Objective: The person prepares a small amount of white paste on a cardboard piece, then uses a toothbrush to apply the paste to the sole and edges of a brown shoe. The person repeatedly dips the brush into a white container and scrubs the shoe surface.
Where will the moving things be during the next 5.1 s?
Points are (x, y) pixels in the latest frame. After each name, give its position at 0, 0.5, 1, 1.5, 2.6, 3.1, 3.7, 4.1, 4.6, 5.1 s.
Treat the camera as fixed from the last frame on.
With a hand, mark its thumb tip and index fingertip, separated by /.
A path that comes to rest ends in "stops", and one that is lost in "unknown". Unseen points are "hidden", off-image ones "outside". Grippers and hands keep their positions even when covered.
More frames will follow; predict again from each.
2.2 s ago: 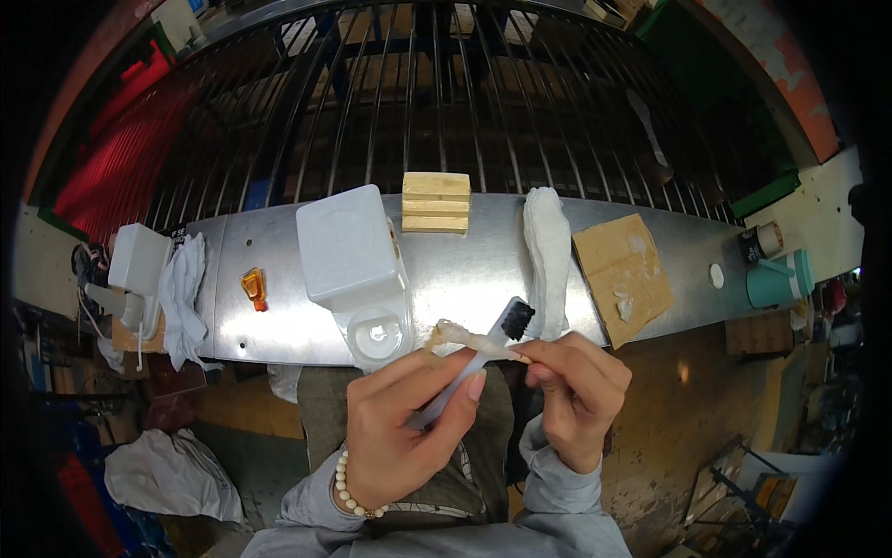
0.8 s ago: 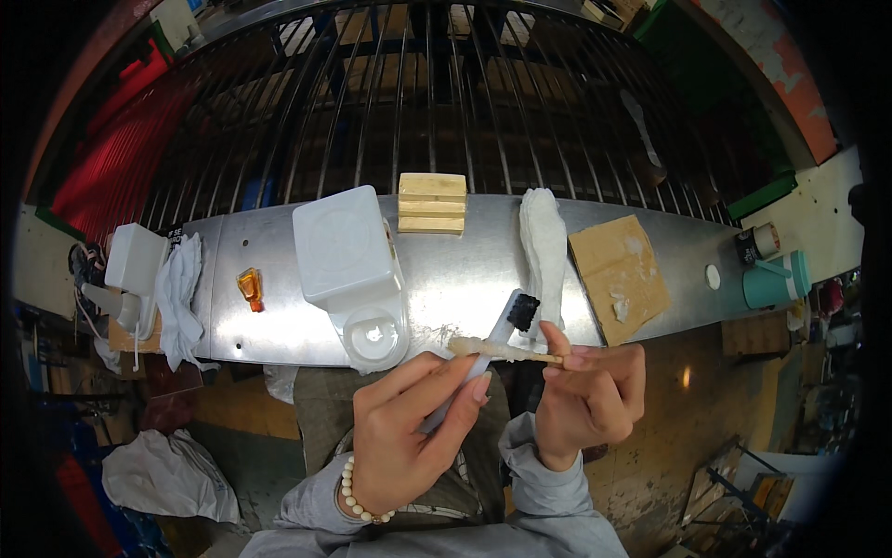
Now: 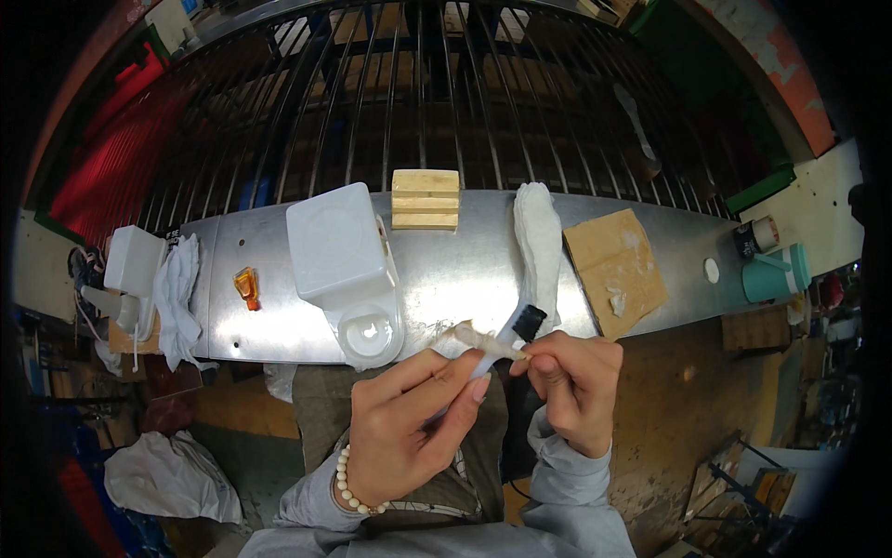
pale blue toothbrush with black bristles: (482, 365) (475, 347) (477, 352) (468, 350) (480, 348) (464, 343) (465, 348) (453, 334) (617, 262) (605, 272)
thin wooden stick with glue-coated tip: (507, 352) (499, 339) (505, 320) (502, 325) (508, 321) (493, 329) (567, 287) (623, 367) (641, 280) (458, 378)
left hand: (475, 391)/(477, 352) (469, 377)/(466, 341) (475, 381)/(475, 343) (465, 376)/(462, 337) (474, 388)/(470, 339) (463, 384)/(454, 338) (453, 373)/(457, 322) (456, 359)/(460, 322) (302, 282)/(280, 234) (387, 246)/(376, 219)
right hand: (524, 351)/(518, 359) (512, 352)/(518, 336) (527, 329)/(539, 309) (506, 339)/(517, 320) (524, 333)/(530, 312) (502, 345)/(509, 317) (565, 310)/(585, 301) (504, 368)/(526, 332) (616, 276)/(626, 273) (477, 392)/(465, 367)

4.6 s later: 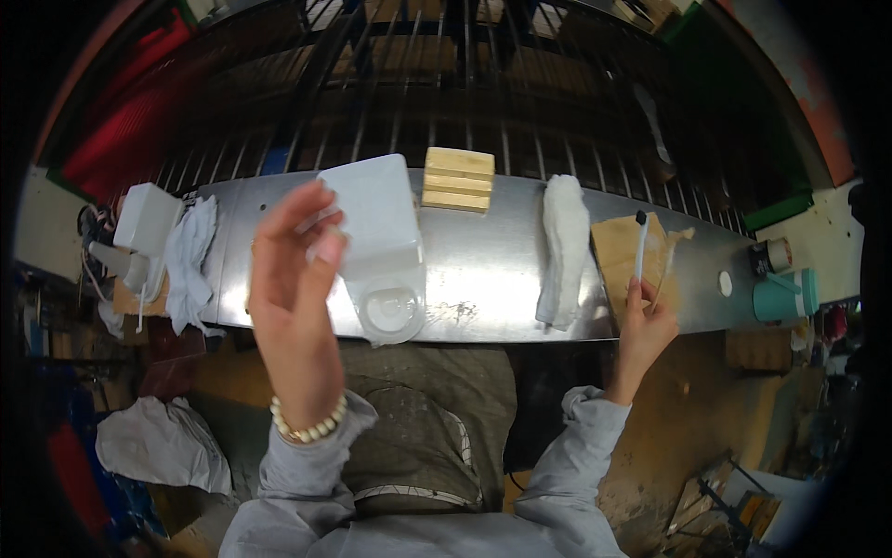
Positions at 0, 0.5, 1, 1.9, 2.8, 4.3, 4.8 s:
thin wooden stick with glue-coated tip: (661, 283) (475, 362) (454, 333) (443, 318) (460, 323) (661, 279) (664, 286)
white glue container with round dipping well: (374, 241) (382, 241) (381, 243) (382, 244) (384, 240) (369, 226) (444, 230)
left hand: (335, 244)/(315, 194) (418, 220)/(408, 192) (423, 200)/(402, 184) (424, 197)/(401, 181) (422, 201)/(401, 185) (368, 259)/(320, 147) (420, 273)/(421, 128)
right hand: (637, 276)/(646, 275) (492, 377)/(483, 351) (478, 342)/(462, 322) (461, 315)/(454, 324) (470, 335)/(460, 345) (667, 301)/(671, 285) (665, 308)/(669, 293)

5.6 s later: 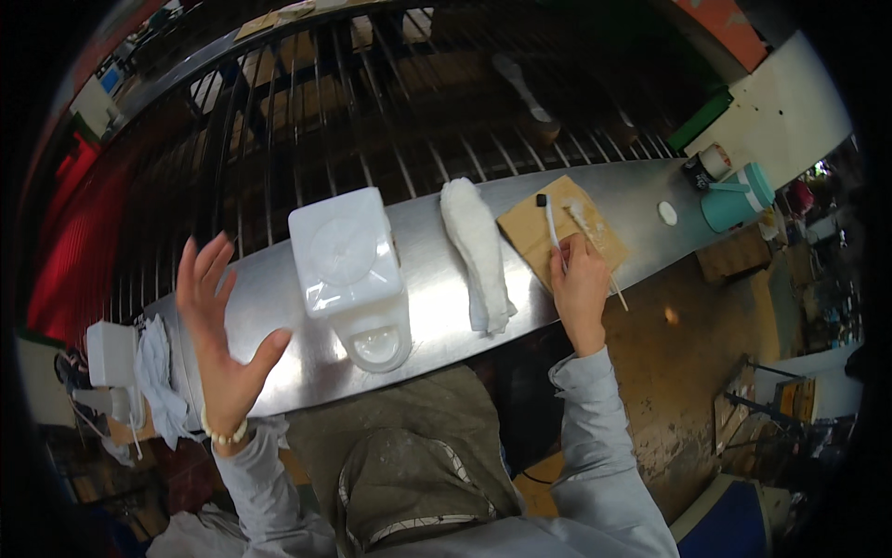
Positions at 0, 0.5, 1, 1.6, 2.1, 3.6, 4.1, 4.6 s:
pale blue toothbrush with black bristles: (555, 240) (568, 148) (534, 132) (650, 48) (613, 233) (432, 327) (443, 333) (304, 405)
brown shoe with white underside: (523, 92) (523, 92) (523, 92) (544, 60) (231, 455) (253, 458) (267, 443) (315, 422)
left hand: (294, 335)/(186, 241) (251, 338)/(201, 294) (230, 327)/(190, 298) (247, 365)/(227, 300) (146, 486)/(206, 378) (206, 423)/(253, 392) (197, 444)/(228, 378) (221, 436)/(264, 379)
right hand: (557, 250)/(566, 249) (555, 159)/(563, 139) (518, 150)/(531, 107) (606, 53)/(594, 62) (567, 240)/(561, 206) (445, 334)/(431, 320) (452, 333)/(450, 316) (318, 407)/(284, 379)

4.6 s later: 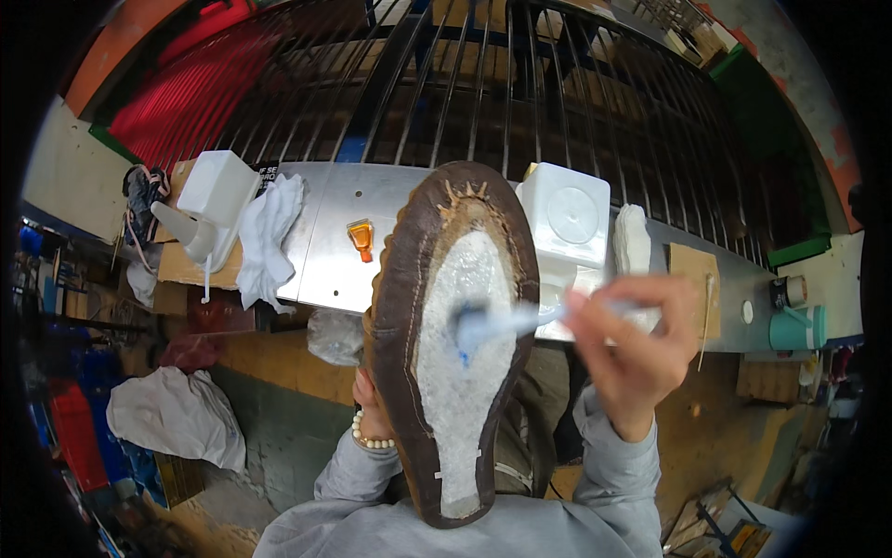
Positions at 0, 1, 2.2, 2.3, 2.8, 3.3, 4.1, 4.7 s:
pale blue toothbrush with black bristles: (555, 315) (584, 310) (561, 371) (562, 386) (578, 345) (619, 301) (633, 371) (627, 378)
brown shoe with white underside: (453, 342) (344, 346) (418, 329) (421, 321) (467, 324) (490, 344) (510, 355) (510, 350)
left hand: (343, 318)/(410, 284) (296, 319)/(410, 326) (421, 415)/(394, 281) (440, 439)/(423, 296) (468, 485)/(474, 336) (476, 501)/(489, 362) (484, 513)/(503, 362) (482, 517)/(501, 333)
right hand: (548, 323)/(562, 288) (587, 318)/(592, 304) (571, 358)/(582, 338) (537, 410)/(564, 361) (540, 371)/(585, 311) (588, 326)/(635, 274) (598, 379)/(651, 316) (587, 397)/(638, 330)

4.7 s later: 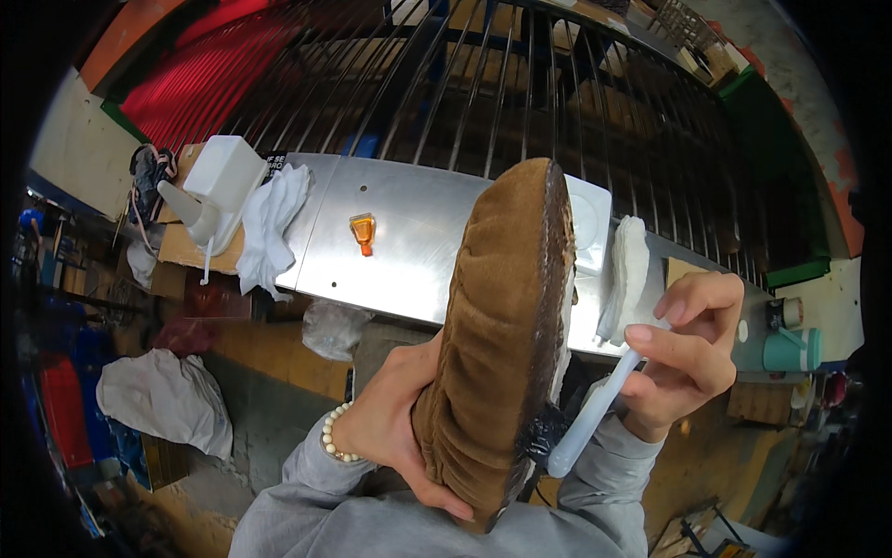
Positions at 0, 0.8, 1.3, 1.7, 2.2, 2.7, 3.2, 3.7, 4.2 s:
pale blue toothbrush with black bristles: (616, 379) (633, 368) (613, 399) (604, 409) (584, 400) (599, 370) (590, 395) (600, 414) (583, 316)
brown shoe with white underside: (502, 346) (505, 341) (504, 335) (486, 335) (452, 334) (465, 331) (458, 332) (405, 335) (321, 346)
left hand: (464, 514)/(493, 329) (469, 514)/(496, 317) (469, 508)/(482, 298) (457, 499)/(479, 307) (449, 488)/(469, 295) (443, 471)/(451, 286) (422, 453)/(431, 277) (276, 416)/(342, 238) (212, 314)/(319, 223)
right hand: (576, 397)/(629, 332) (593, 391)/(653, 322) (578, 413)/(628, 355) (576, 422)/(621, 372) (557, 413)/(587, 363) (568, 384)/(610, 329) (562, 412)/(596, 352) (581, 415)/(603, 369) (593, 328)/(604, 318)

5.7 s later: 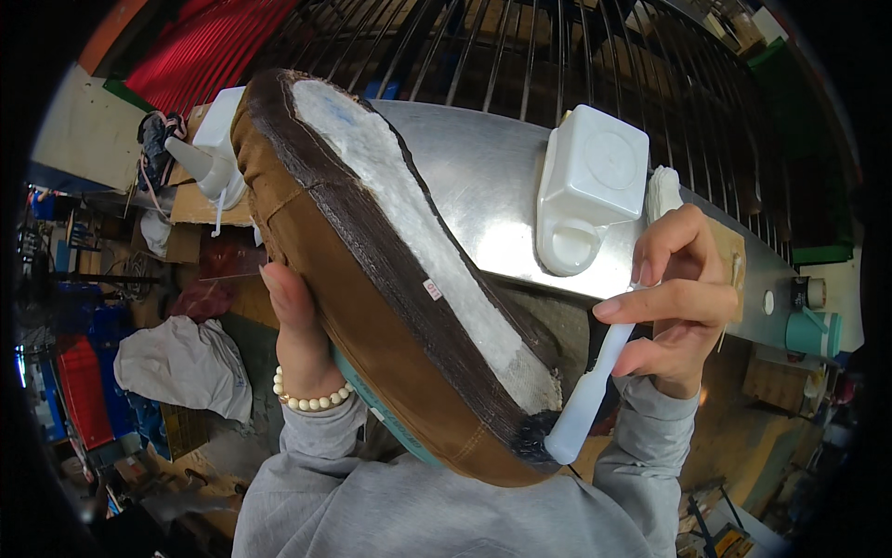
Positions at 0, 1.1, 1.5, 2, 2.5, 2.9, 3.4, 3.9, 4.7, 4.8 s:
pale blue toothbrush with black bristles: (605, 360) (575, 341) (527, 326) (544, 328) (546, 336) (494, 323) (460, 327) (443, 337) (653, 207) (642, 225)
brown shoe with white underside: (390, 279) (439, 327) (434, 348) (456, 351) (450, 360) (424, 368) (427, 376) (419, 374) (351, 350) (275, 317)
left hand: (229, 279)/(325, 194) (329, 234)/(424, 224) (375, 240)/(481, 218) (360, 251)/(468, 224) (369, 251)/(476, 233) (406, 256)/(512, 257) (423, 278)/(545, 320) (382, 295)/(517, 287) (200, 343)/(346, 146) (159, 363)/(258, 131)
right hand: (584, 394)/(602, 307) (551, 368)/(562, 285) (514, 352)/(509, 269) (538, 373)/(535, 263) (533, 350)/(532, 273) (513, 379)/(473, 264) (489, 381)/(435, 281) (473, 385)/(429, 271) (639, 222)/(647, 194) (654, 241)/(663, 228)

